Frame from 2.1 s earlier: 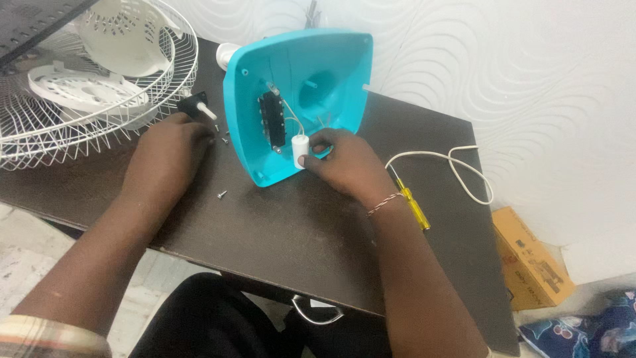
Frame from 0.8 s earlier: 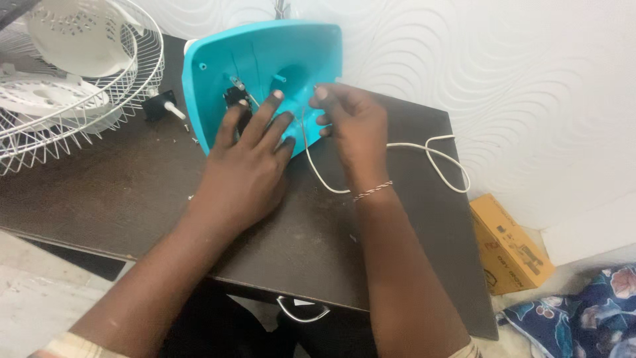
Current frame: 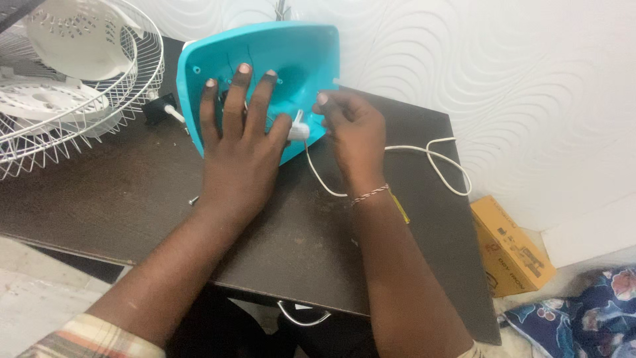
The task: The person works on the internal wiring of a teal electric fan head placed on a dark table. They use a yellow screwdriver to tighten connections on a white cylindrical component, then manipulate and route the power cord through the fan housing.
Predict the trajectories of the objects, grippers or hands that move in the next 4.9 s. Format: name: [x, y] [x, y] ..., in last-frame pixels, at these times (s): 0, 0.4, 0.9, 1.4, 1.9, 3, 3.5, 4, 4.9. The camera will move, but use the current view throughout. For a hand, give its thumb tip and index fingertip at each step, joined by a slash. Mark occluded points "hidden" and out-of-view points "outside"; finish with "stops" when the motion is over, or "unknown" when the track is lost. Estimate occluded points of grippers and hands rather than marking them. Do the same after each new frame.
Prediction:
teal fan base housing: [263, 85] [251, 86] [242, 84] [235, 79] [228, 76] [216, 66] [234, 61] [234, 63] [234, 79]
white cylindrical capacitor: [297, 131] [283, 114] [273, 109] [269, 109] [267, 105] [261, 102] [256, 104] [255, 99] [259, 100]
left hand: [288, 135]/[275, 127] [278, 120]/[261, 114] [268, 119]/[253, 92] [266, 122]/[255, 88] [262, 120]/[248, 86] [257, 113]/[249, 75] [259, 84]/[209, 18] [238, 66]/[210, 8] [249, 69]/[211, 16]
right hand: [321, 96]/[319, 96] [299, 97]/[295, 95] [283, 93]/[283, 91] [269, 92]/[271, 90] [266, 88]/[272, 88] [258, 79]/[256, 73] [264, 81]/[264, 72] [264, 76]/[261, 66] [270, 87]/[276, 69]

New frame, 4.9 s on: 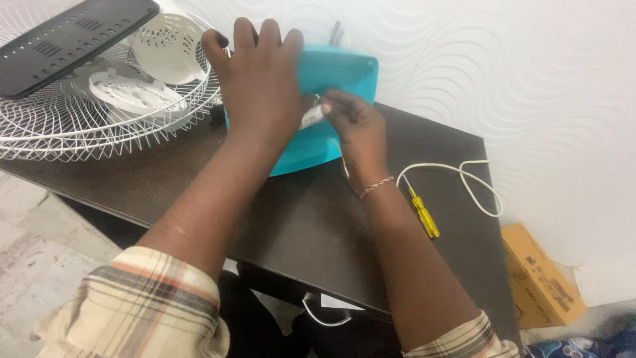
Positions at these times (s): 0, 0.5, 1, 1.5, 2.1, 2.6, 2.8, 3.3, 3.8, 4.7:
teal fan base housing: [306, 97] [314, 103] stops
yellow screwdriver: [421, 210] [416, 201] [434, 169] [370, 112] [369, 111] [370, 111] [372, 112] [369, 112] [363, 120] [354, 119]
right hand: [323, 106]/[327, 93] [400, 194]/[428, 175] [433, 177]/[437, 165] [388, 107]/[378, 99] [388, 109]/[383, 101] [388, 107]/[385, 101] [391, 108]/[387, 99] [379, 113]/[399, 91] [366, 117]/[374, 111] [365, 114]/[371, 113]

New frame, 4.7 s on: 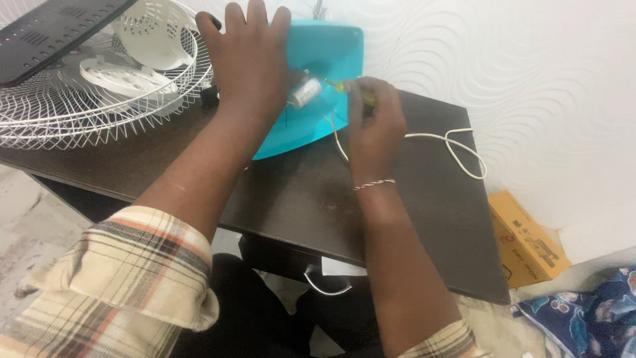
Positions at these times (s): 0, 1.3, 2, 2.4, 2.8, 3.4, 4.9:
left hand: [298, 71]/[278, 22] [296, 68]/[289, 33] [296, 71]/[287, 32] [294, 67]/[283, 30] [297, 63]/[284, 30] [295, 60]/[289, 25] [290, 59]/[288, 28]
right hand: [353, 85]/[358, 85] [341, 80]/[354, 88] [339, 83]/[355, 89] [337, 90]/[350, 94] [338, 94]/[351, 104] [340, 86]/[349, 79] [344, 94]/[350, 101]

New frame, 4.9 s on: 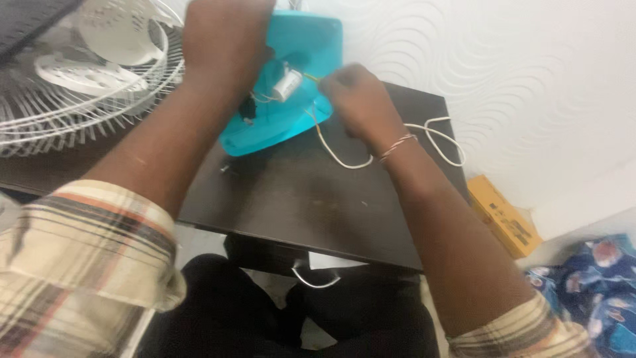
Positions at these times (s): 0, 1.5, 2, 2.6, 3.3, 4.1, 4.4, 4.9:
yellow screwdriver: [316, 79] [308, 79] [318, 72] [311, 84] [315, 78] [317, 82] [360, 97] [400, 141]
left hand: [266, 45]/[263, 11] [264, 47]/[260, 14] [264, 47]/[258, 12] [262, 47]/[253, 15] [263, 50]/[255, 21] [262, 47]/[253, 18] [261, 47]/[253, 17] [260, 33]/[249, 2]
right hand: [325, 81]/[332, 89] [312, 75]/[314, 93] [323, 67]/[327, 63] [316, 70]/[325, 86] [306, 70]/[327, 88] [317, 72]/[329, 85] [362, 104]/[369, 102] [396, 142]/[398, 134]

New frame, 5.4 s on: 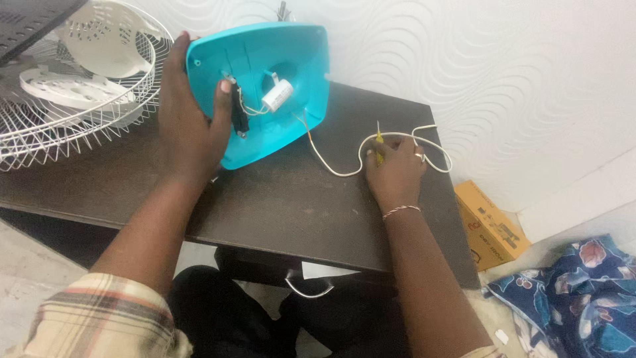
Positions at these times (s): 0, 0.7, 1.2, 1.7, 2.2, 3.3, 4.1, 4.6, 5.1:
teal fan base housing: [260, 87] [266, 88] [289, 101] [286, 88] stops
yellow screwdriver: [379, 147] [379, 151] [379, 154] hidden hidden [284, 130] [250, 134] [233, 137] [239, 153]
white power cord: [411, 136] [409, 131] [422, 137] [411, 132] [407, 135] [410, 127] [403, 122] [408, 125] [418, 136]
left hand: [224, 84]/[180, 40] [230, 101]/[185, 56] [284, 149]/[250, 79] [348, 175]/[338, 138] [332, 142]/[335, 142] [339, 157]/[342, 159] [348, 166]/[349, 161] [345, 165]/[338, 162] [335, 141]/[331, 147]
right hand: [367, 155]/[374, 148] [370, 130]/[364, 132] [409, 131]/[400, 135] [386, 130]/[377, 129] [355, 147]/[355, 138] [302, 154]/[304, 127] [240, 163]/[232, 158] [228, 162]/[227, 156] [355, 128]/[369, 116]

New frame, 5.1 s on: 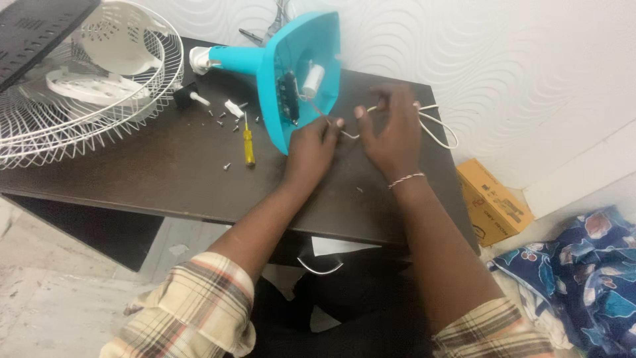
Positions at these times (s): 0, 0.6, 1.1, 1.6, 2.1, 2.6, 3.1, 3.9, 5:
teal fan base housing: [293, 78] [293, 78] [293, 78] [293, 78] [293, 78] [293, 78] [293, 78] [293, 78] [345, 103]
white power cord: [419, 112] [417, 98] [418, 97] [416, 104] [421, 110] [424, 110] [427, 112] [422, 124] [422, 117]
left hand: [338, 124]/[334, 129] [364, 86]/[366, 86] [364, 82]/[360, 77] [359, 74]/[357, 71] [357, 77]/[350, 67] [359, 81]/[345, 70] [351, 75]/[340, 68] outside [308, 61]/[304, 48]
right hand: [358, 109]/[371, 97] [363, 96]/[371, 79] [369, 103]/[366, 98] [376, 99]/[371, 100] [380, 92]/[378, 94] [374, 88]/[373, 89] [375, 93]/[378, 90] [372, 94]/[377, 86] [373, 98]/[373, 81]

